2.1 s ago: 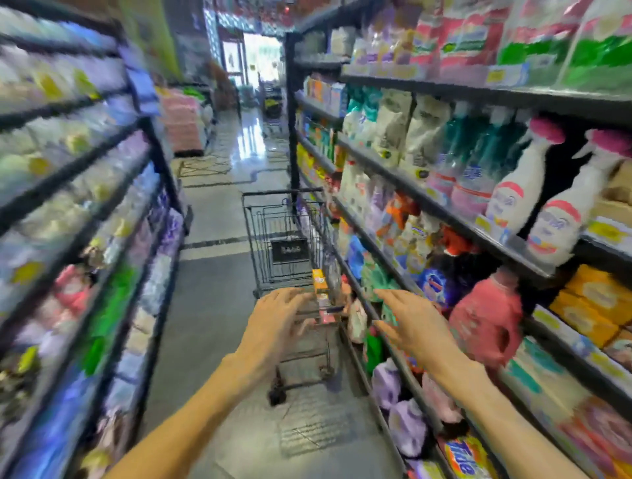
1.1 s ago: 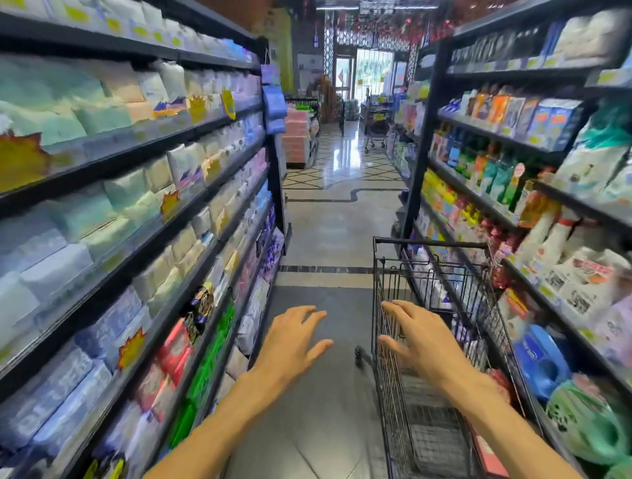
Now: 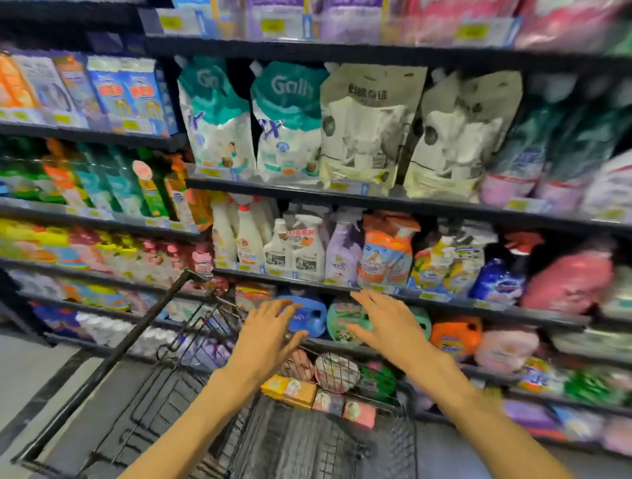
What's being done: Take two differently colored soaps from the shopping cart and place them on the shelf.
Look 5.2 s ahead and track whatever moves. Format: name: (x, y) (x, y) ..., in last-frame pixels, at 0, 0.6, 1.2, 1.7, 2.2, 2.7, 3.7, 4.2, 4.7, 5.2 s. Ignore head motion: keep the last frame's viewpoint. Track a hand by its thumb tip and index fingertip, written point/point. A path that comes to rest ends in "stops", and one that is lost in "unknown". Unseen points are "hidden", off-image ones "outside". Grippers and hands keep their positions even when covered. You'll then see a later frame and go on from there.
blue-gray soap box: (329, 403) (329, 403) (329, 403) (329, 403) (330, 406) (328, 411) (364, 357) (565, 391) outside outside
pink soap box: (359, 413) (359, 413) (359, 413) (359, 413) (357, 418) (355, 423) (417, 391) outside outside hidden
left hand: (308, 329)/(298, 305) (343, 362)/(343, 346) (321, 413)/(331, 399) (310, 412)/(329, 386) (312, 410)/(328, 392) (309, 410)/(324, 396) (353, 357)/(364, 339) (563, 396)/(566, 367) outside outside
right hand: (347, 323)/(353, 288) (381, 370)/(388, 348) (355, 435)/(362, 418) (356, 416)/(361, 407) unknown

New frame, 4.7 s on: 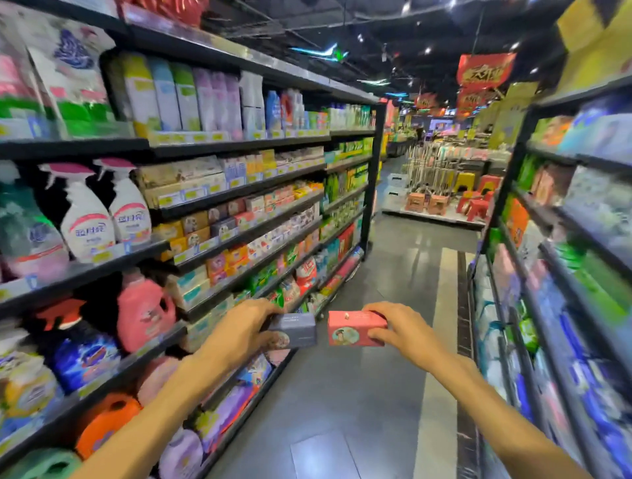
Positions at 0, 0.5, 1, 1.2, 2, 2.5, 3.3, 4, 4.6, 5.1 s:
blue-gray soap box: (291, 331) (352, 267) (345, 224) (328, 216) (257, 206) (238, 208) (231, 208) stops
pink soap box: (357, 329) (406, 268) (387, 221) (368, 213) (278, 199) (256, 202) (250, 204) (241, 208) stops
left hand: (284, 341)/(283, 315) (347, 270)/(347, 255) (338, 224)/(341, 213) (323, 216)/(324, 207) (251, 212)/(244, 201) (231, 213)/(224, 203) (220, 222)/(216, 210) stops
right hand: (371, 334)/(363, 317) (418, 273)/(412, 261) (394, 226)/(392, 215) (375, 216)/(372, 206) (284, 200)/(277, 193) (260, 201)/(252, 192) (253, 203)/(246, 195) (250, 211)/(247, 204) (247, 203)/(239, 198) (250, 209)/(245, 202)

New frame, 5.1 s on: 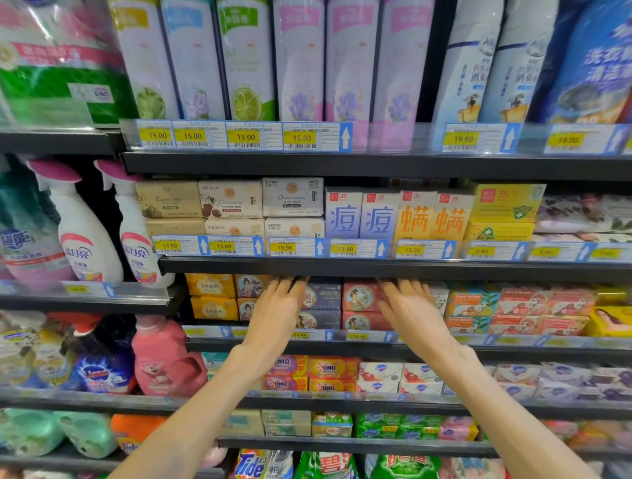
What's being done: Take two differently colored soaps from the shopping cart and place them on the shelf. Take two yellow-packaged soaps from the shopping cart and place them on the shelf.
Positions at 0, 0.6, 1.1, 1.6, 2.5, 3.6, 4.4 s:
left hand: (294, 308)/(301, 277) (214, 395)/(200, 363) outside unknown
right hand: (389, 310)/(389, 289) (274, 362)/(261, 332) outside unknown

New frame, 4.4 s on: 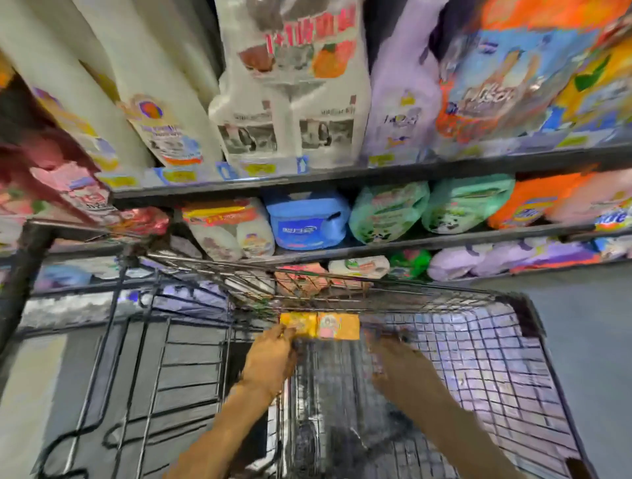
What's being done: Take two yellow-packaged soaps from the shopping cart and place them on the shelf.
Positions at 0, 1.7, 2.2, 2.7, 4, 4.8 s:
yellow soap box: (298, 323) (300, 347) (335, 345) (602, 400) hidden hidden
orange soap box with portrait: (339, 326) (337, 338) (389, 350) outside hidden hidden
left hand: (288, 352)/(293, 328) (291, 353)/(291, 329) (319, 369)/(325, 336) (588, 420)/(605, 378) unknown
right hand: (374, 383)/(374, 345) (340, 347)/(349, 326) (391, 363)/(395, 336) outside unknown

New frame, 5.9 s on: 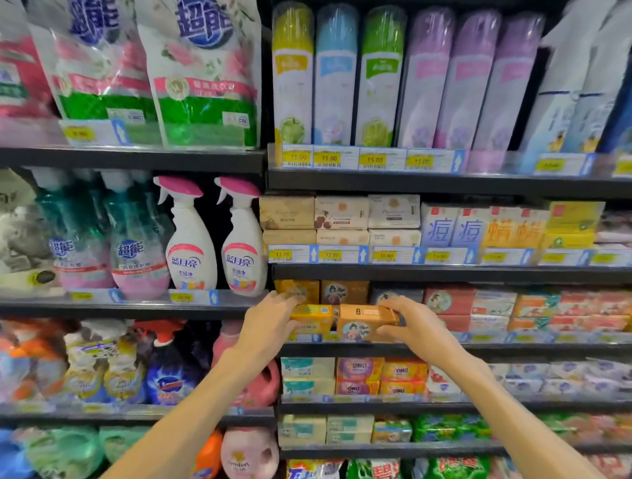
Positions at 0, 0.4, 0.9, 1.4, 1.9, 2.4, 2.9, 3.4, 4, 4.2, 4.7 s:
orange soap box with portrait: (366, 323) (356, 315) (349, 315) (341, 319) (340, 318) (337, 322) (337, 322) (337, 322) hidden hidden hidden
left hand: (303, 322)/(302, 297) (287, 329)/(293, 313) (276, 341)/(291, 317) (281, 335)/(292, 313) (282, 337)/(294, 312) (287, 340)/(297, 312) (266, 368)/(270, 347) outside unknown
right hand: (380, 329)/(376, 309) (367, 321)/(363, 299) (358, 320)/(358, 297) (354, 329)/(353, 311) (358, 334)/(352, 315) (356, 333)/(352, 316) (318, 361)/(312, 345) outside unknown

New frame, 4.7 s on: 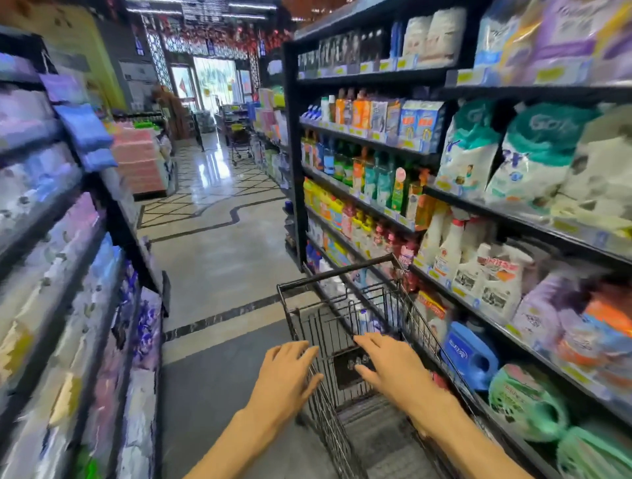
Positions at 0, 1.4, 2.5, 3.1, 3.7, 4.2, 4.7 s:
yellow soap box: (404, 395) (404, 395) (400, 399) (398, 399) (430, 394) (559, 463) hidden
orange soap box with portrait: (420, 420) (420, 420) (418, 417) (412, 424) (452, 434) outside hidden
left hand: (323, 377)/(317, 352) (391, 381)/(404, 381) (388, 386)/(404, 383) (386, 381)/(402, 385) (414, 371)/(428, 378) (557, 423)/(567, 437) unknown
right hand: (354, 364)/(354, 332) (416, 418)/(428, 417) (416, 434)/(434, 412) (414, 434)/(428, 422) (443, 426)/(451, 434) outside unknown

